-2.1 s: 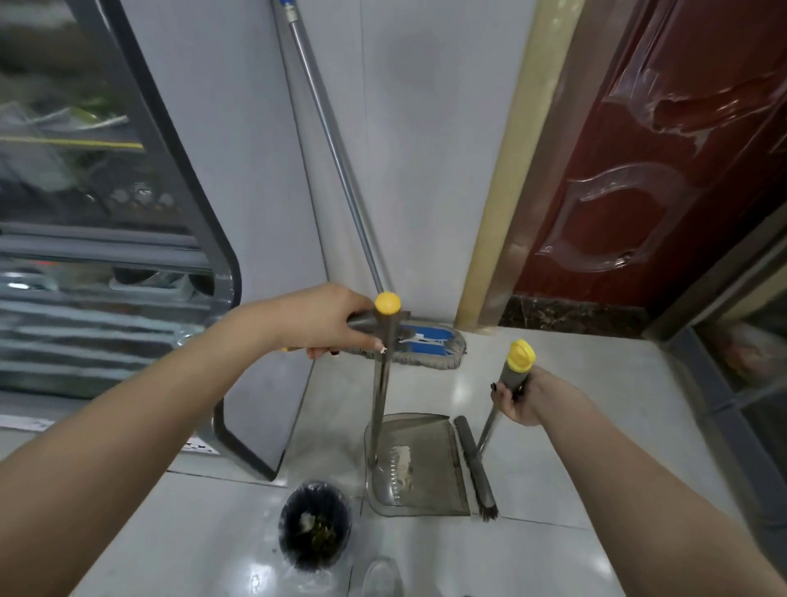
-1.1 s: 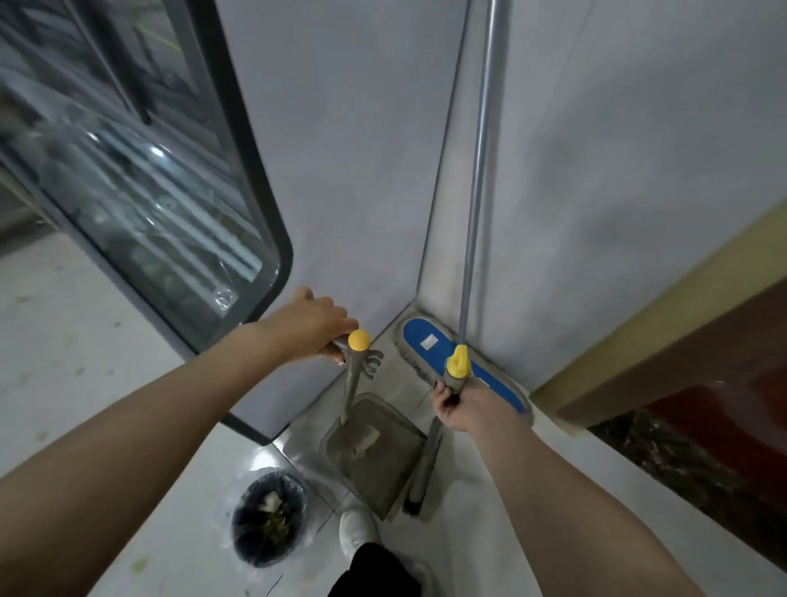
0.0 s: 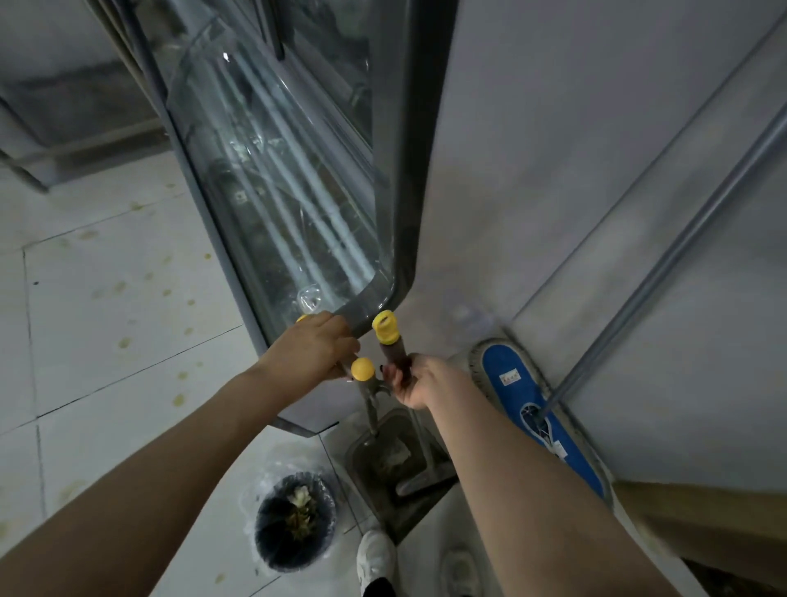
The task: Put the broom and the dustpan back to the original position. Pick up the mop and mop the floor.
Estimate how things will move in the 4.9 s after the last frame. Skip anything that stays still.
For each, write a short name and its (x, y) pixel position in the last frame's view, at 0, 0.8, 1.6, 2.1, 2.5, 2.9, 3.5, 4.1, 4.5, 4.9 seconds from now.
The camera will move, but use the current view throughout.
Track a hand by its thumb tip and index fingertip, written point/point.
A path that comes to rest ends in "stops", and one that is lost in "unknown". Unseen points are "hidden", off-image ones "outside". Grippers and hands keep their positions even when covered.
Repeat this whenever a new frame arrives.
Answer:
gray long-handled dustpan: (391, 463) (377, 464) (361, 371) stops
broom with yellow-tipped handle: (428, 480) (423, 471) (391, 312) stops
blue flat dust mop: (536, 418) (536, 418) (536, 418) (536, 418) (536, 418) (536, 418) (744, 327) outside outside outside
left hand: (341, 375)/(347, 358) (326, 386)/(336, 356) (488, 271)/(503, 232) (732, 214)/(786, 190) outside outside outside outside outside unknown
right hand: (401, 359)/(382, 373) (399, 339)/(396, 354) (559, 277)/(548, 297) outside outside outside (716, 163)/(758, 182) (771, 190)/(777, 218) outside outside

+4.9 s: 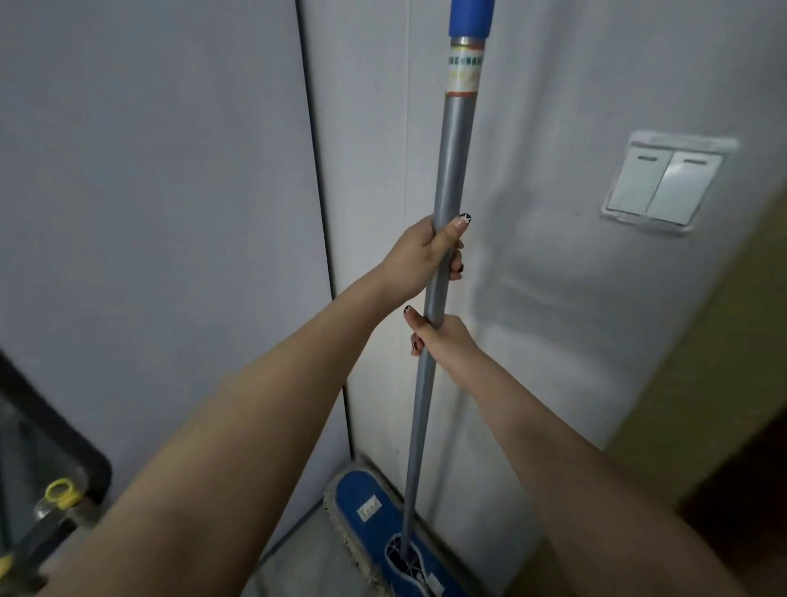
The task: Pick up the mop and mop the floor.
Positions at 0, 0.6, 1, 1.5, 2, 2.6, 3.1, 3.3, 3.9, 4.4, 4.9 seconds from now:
blue flat dust mop: (405, 555) outside hidden hidden hidden hidden hidden hidden hidden hidden hidden
left hand: (461, 216)/(456, 243) (549, 198)/(525, 262) unknown
right hand: (403, 306)/(418, 339) (421, 369)/(456, 419) outside unknown

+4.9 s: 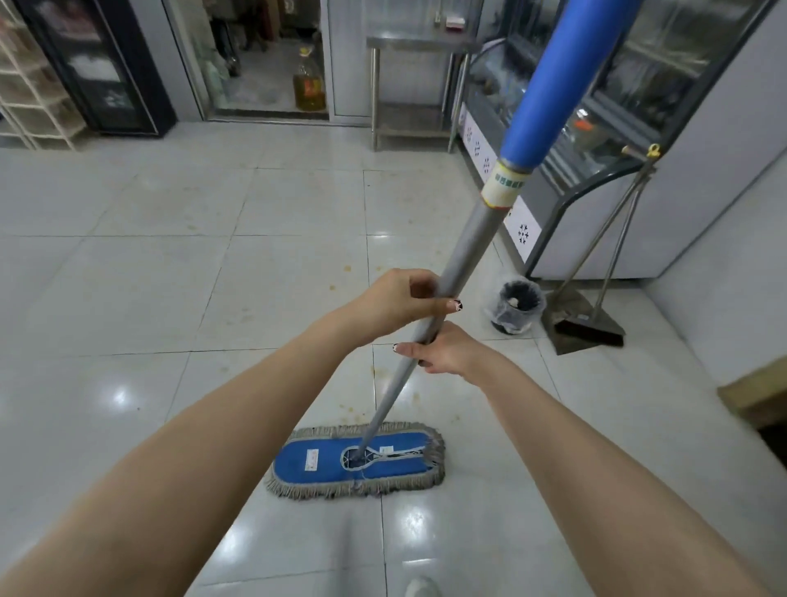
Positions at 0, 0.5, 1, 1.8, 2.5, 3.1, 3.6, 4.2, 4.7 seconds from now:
blue flat dust mop: (358, 458) (314, 483) (339, 529) outside (387, 540) (358, 377) (344, 285) (373, 313) (451, 430)
left hand: (453, 308)/(447, 303) (426, 394)/(426, 392) (442, 517)/(449, 548) outside (475, 587)/outside (411, 439)/(405, 446) (375, 341)/(368, 345) (405, 375)/(399, 381) (491, 512)/(487, 519)
right hand: (391, 346)/(412, 353) (405, 428)/(417, 428) (477, 561)/(461, 575) outside outside (399, 466)/(406, 484) (359, 343)/(360, 348) (392, 387)/(398, 394) (493, 559)/(504, 587)

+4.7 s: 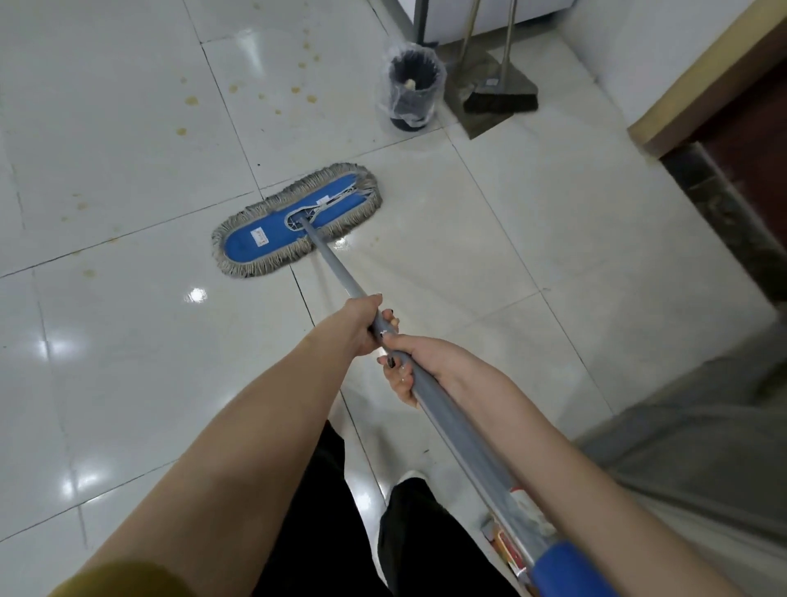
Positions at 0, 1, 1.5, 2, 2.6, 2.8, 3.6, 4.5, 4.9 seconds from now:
blue flat dust mop: (299, 219) (371, 241) (311, 113) (275, 32) (299, 90) (316, 126) (274, 34) outside outside
left hand: (385, 298)/(384, 307) (461, 324)/(460, 332) (390, 209)/(389, 220) (344, 122)/(340, 133) (379, 195)/(379, 202) (398, 223)/(397, 230) (353, 125)/(354, 141) outside outside
right hand: (375, 339)/(385, 360) (461, 362)/(483, 391) (365, 217)/(374, 233) (311, 111)/(315, 120) (365, 178)/(368, 205) (389, 222)/(397, 253) (338, 114)/(343, 129) outside outside

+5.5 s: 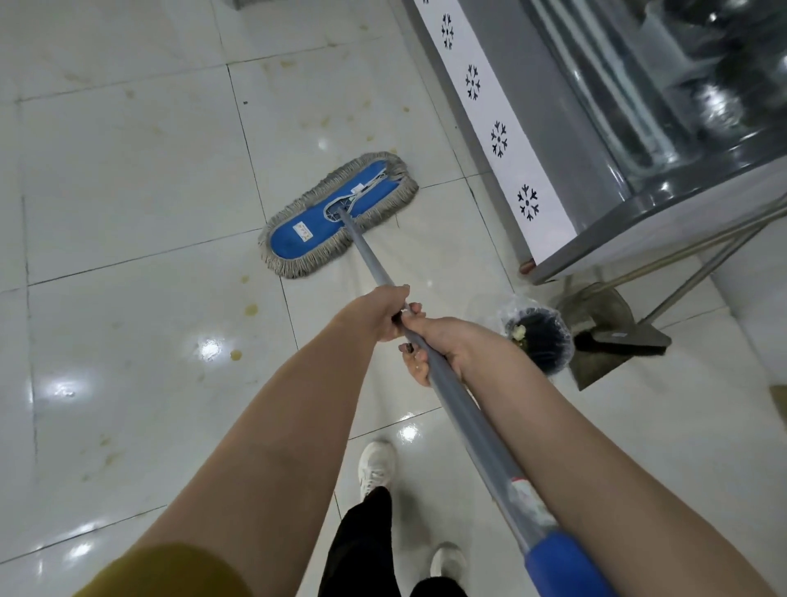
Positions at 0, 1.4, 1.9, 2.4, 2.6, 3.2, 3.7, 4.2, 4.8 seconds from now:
blue flat dust mop: (338, 212) (439, 376) (390, 215) (377, 92) (382, 33) outside outside outside outside
left hand: (411, 289)/(409, 300) (502, 456)/(496, 462) (453, 306)/(447, 316) (441, 185)/(437, 198) (441, 126)/(437, 139) (396, 15)/(395, 28) outside (387, 26)/(384, 35) (397, 29)/(395, 43)
right hand: (395, 316)/(405, 350) (504, 530)/(523, 587) (437, 336)/(447, 371) (426, 188)/(436, 210) (430, 121)/(439, 138) outside outside outside/(379, 6) (380, 1)/(391, 8)

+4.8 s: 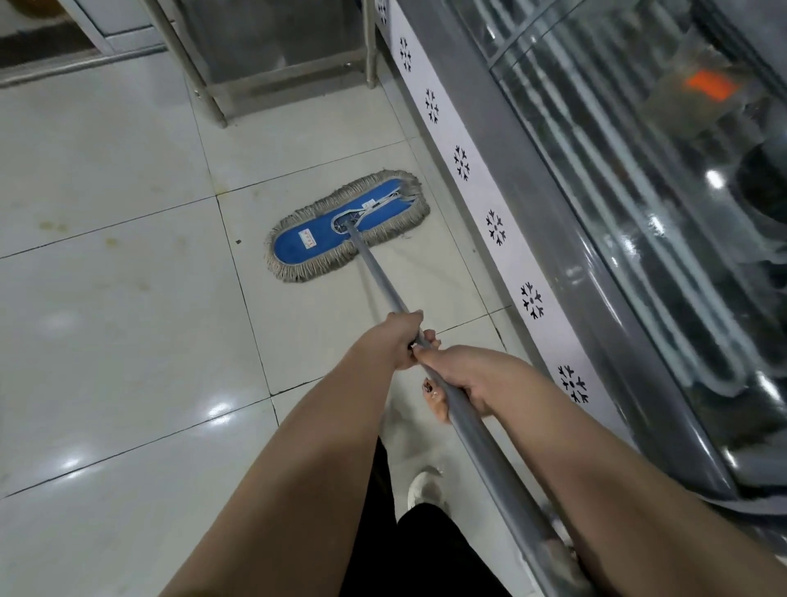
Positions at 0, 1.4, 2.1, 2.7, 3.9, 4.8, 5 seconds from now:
blue flat dust mop: (348, 223) (330, 232) (267, 229) (147, 100) (228, 326) (214, 331) (227, 269)
left hand: (422, 315)/(419, 320) (421, 307)/(420, 313) (376, 281)/(378, 290) (254, 165)/(255, 173) (354, 379)/(358, 390) (357, 353)/(363, 371) (361, 305)/(369, 320)
right hand: (407, 351)/(424, 381) (413, 352)/(436, 372) (359, 313)/(386, 334) (225, 173)/(242, 183) (339, 451)/(367, 467) (352, 413)/(388, 440) (363, 351)/(399, 364)

